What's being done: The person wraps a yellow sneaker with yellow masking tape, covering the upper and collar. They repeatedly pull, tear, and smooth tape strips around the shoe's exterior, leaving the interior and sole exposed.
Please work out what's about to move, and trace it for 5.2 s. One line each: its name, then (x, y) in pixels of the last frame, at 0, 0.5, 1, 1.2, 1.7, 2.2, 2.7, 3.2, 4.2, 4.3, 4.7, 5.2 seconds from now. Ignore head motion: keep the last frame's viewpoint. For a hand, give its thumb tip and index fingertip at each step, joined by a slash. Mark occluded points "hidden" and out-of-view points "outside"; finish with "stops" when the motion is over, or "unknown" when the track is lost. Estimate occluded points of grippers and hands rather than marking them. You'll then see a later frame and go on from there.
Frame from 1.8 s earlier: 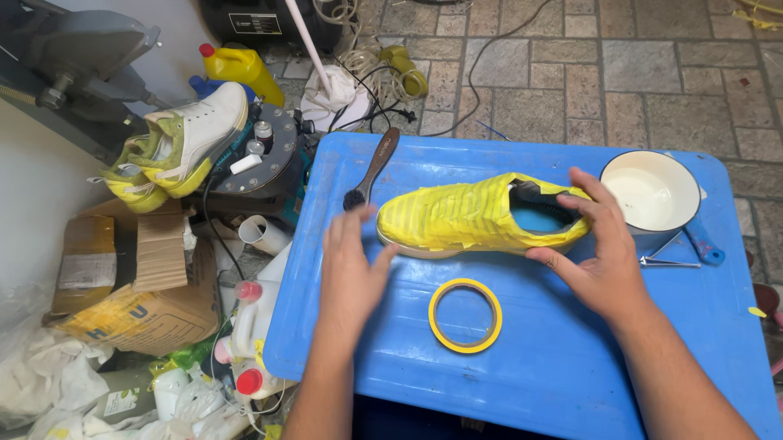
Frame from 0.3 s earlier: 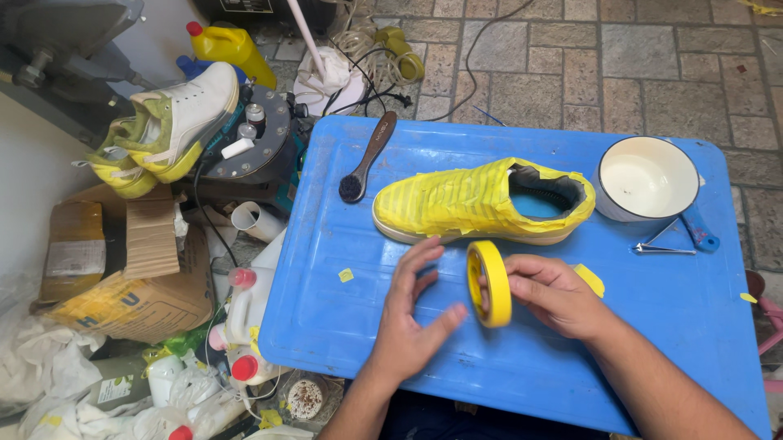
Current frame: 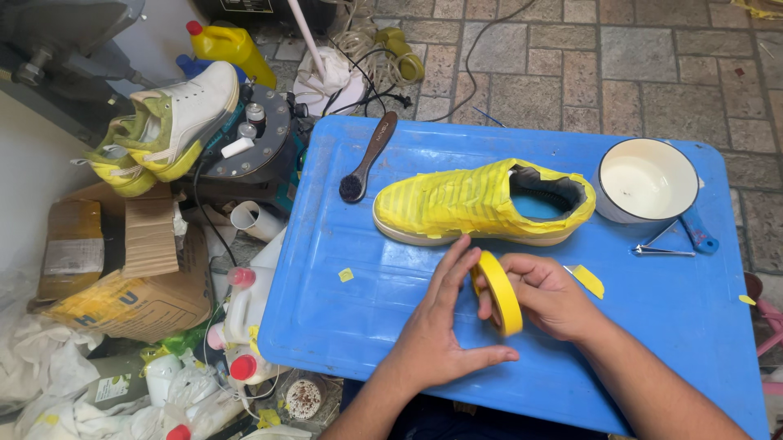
roll of yellow masking tape: (495, 293) (465, 285) (476, 282) (493, 291) (499, 287) (462, 277) (456, 291) (462, 292) (473, 295) (481, 294) (499, 296) (495, 281)
left hand: (514, 359)/(475, 249) (437, 289)/(454, 253) (447, 286)/(444, 256) (422, 253)/(422, 240) (460, 239)/(459, 207) (474, 328)/(449, 261) (470, 333)/(438, 254) (465, 334)/(439, 271) (452, 304)/(466, 277) (459, 309)/(475, 279) (465, 315)/(459, 302) (453, 284)/(445, 271)
right hand: (504, 281)/(481, 284) (497, 325)/(481, 311) (508, 304)/(479, 275) (512, 286)/(493, 280) (522, 269)/(499, 270) (499, 301)/(464, 269) (486, 334)/(464, 317) (497, 286)/(471, 246) (497, 285)/(485, 253) (504, 279)/(491, 248) (510, 269)/(493, 245) (501, 254)/(489, 239)

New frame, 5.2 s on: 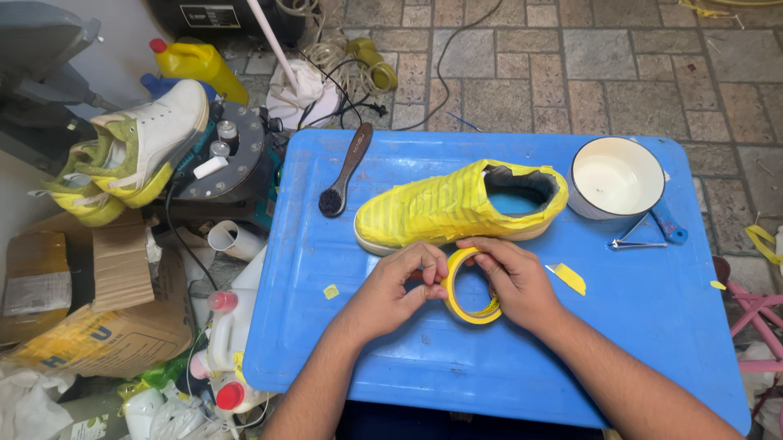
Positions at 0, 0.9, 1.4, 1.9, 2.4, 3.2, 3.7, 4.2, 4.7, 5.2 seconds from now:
roll of yellow masking tape: (475, 286) (478, 280) (478, 280) (479, 281) (490, 282) stops
left hand: (434, 292)/(425, 280) (440, 288)/(435, 280) (441, 285)/(442, 279) (450, 283)/(442, 281) (456, 292)/(453, 270) (472, 303)/(466, 287) (470, 304)/(462, 295) (472, 305)/(462, 296) (474, 296)/(466, 287) (470, 298)/(464, 287)
right hand: (479, 259)/(466, 245) (479, 252)/(465, 238) (481, 253)/(467, 238) (483, 252)/(468, 239) (495, 315)/(505, 297) (493, 316)/(492, 308) (490, 320)/(490, 308) (492, 320)/(493, 311) (497, 310)/(498, 308) (496, 310)/(494, 306)

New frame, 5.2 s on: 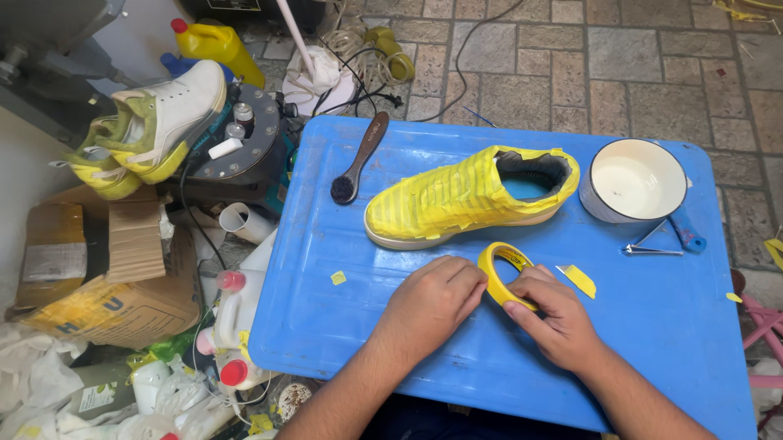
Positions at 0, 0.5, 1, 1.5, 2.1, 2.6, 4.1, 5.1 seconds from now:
roll of yellow masking tape: (509, 277) (506, 292) (512, 337) (523, 354) (529, 355) (463, 297) (454, 266) (476, 264)
left hand: (483, 293)/(477, 282) (473, 293)/(466, 279) (473, 342)/(496, 317) (472, 345)/(490, 330) (483, 333)/(488, 319) (423, 286)/(417, 276) (375, 233)/(378, 224) (391, 234)/(395, 217)
right hand: (509, 308)/(507, 303) (514, 325)/(509, 316) (530, 288)/(508, 311) (518, 290)/(501, 324) (521, 290)/(509, 311) (491, 367)/(483, 314) (451, 308)/(441, 272) (451, 307)/(448, 275)

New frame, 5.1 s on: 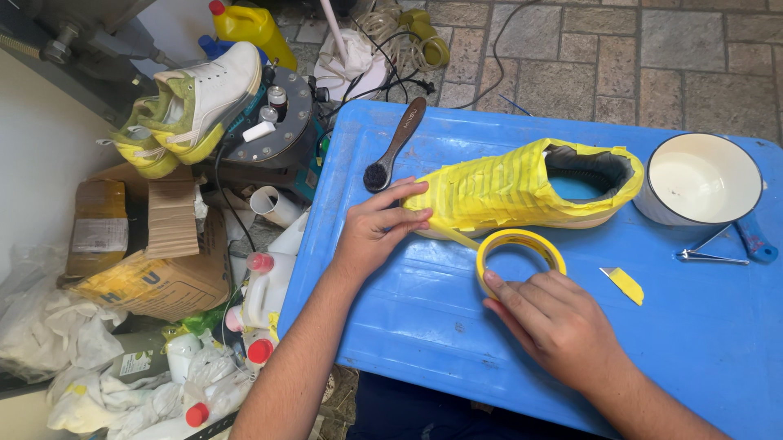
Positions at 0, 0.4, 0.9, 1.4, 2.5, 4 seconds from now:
roll of yellow masking tape: (520, 265) (526, 262) (523, 262) (528, 257) (546, 251) (576, 272)
sneaker covered in yellow tape: (522, 189) (524, 190) (526, 191) (530, 185) (536, 173) (506, 198)
left hand: (426, 228)/(432, 210) (431, 242)/(442, 223) (454, 245)/(450, 214) (475, 236)/(472, 162) (490, 240)/(481, 151) (452, 251)/(463, 168)
right hand: (489, 309)/(488, 275) (486, 295)/(485, 270) (482, 294)/(482, 265) (484, 288)/(488, 262) (525, 299)/(511, 266) (587, 313)/(576, 290)

